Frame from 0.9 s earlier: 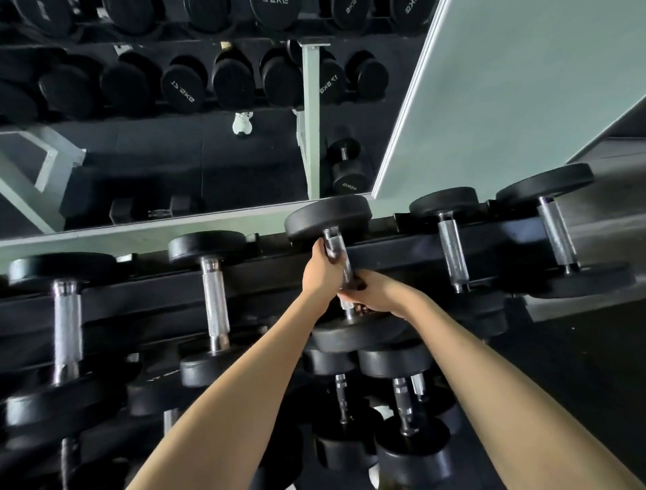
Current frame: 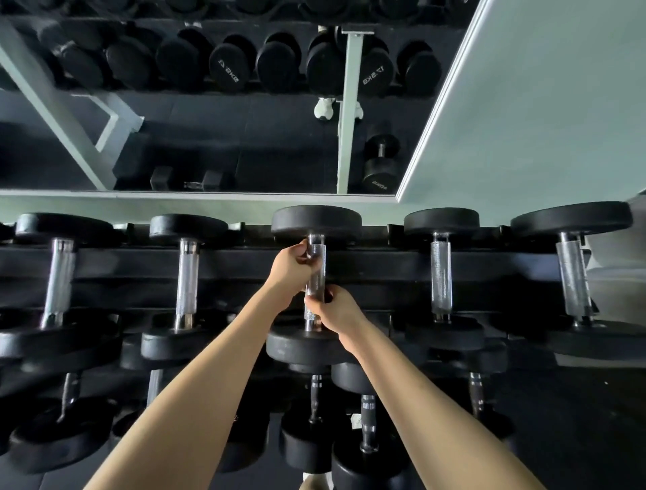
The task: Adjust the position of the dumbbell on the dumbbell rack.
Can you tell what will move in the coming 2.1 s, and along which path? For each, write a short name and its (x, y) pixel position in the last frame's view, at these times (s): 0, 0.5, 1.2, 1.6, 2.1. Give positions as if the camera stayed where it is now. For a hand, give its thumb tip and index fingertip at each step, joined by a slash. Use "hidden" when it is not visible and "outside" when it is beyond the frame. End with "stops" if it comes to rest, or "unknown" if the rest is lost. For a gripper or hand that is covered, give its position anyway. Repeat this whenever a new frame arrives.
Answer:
left hand: (322, 258)/(317, 250) (312, 253)/(300, 248) (496, 277)/(487, 272) (543, 267)/(525, 267) (496, 301)/(482, 296)
right hand: (300, 296)/(304, 295) (356, 289)/(359, 282) (600, 298)/(588, 290) (570, 289)/(575, 297) (589, 292)/(593, 293)

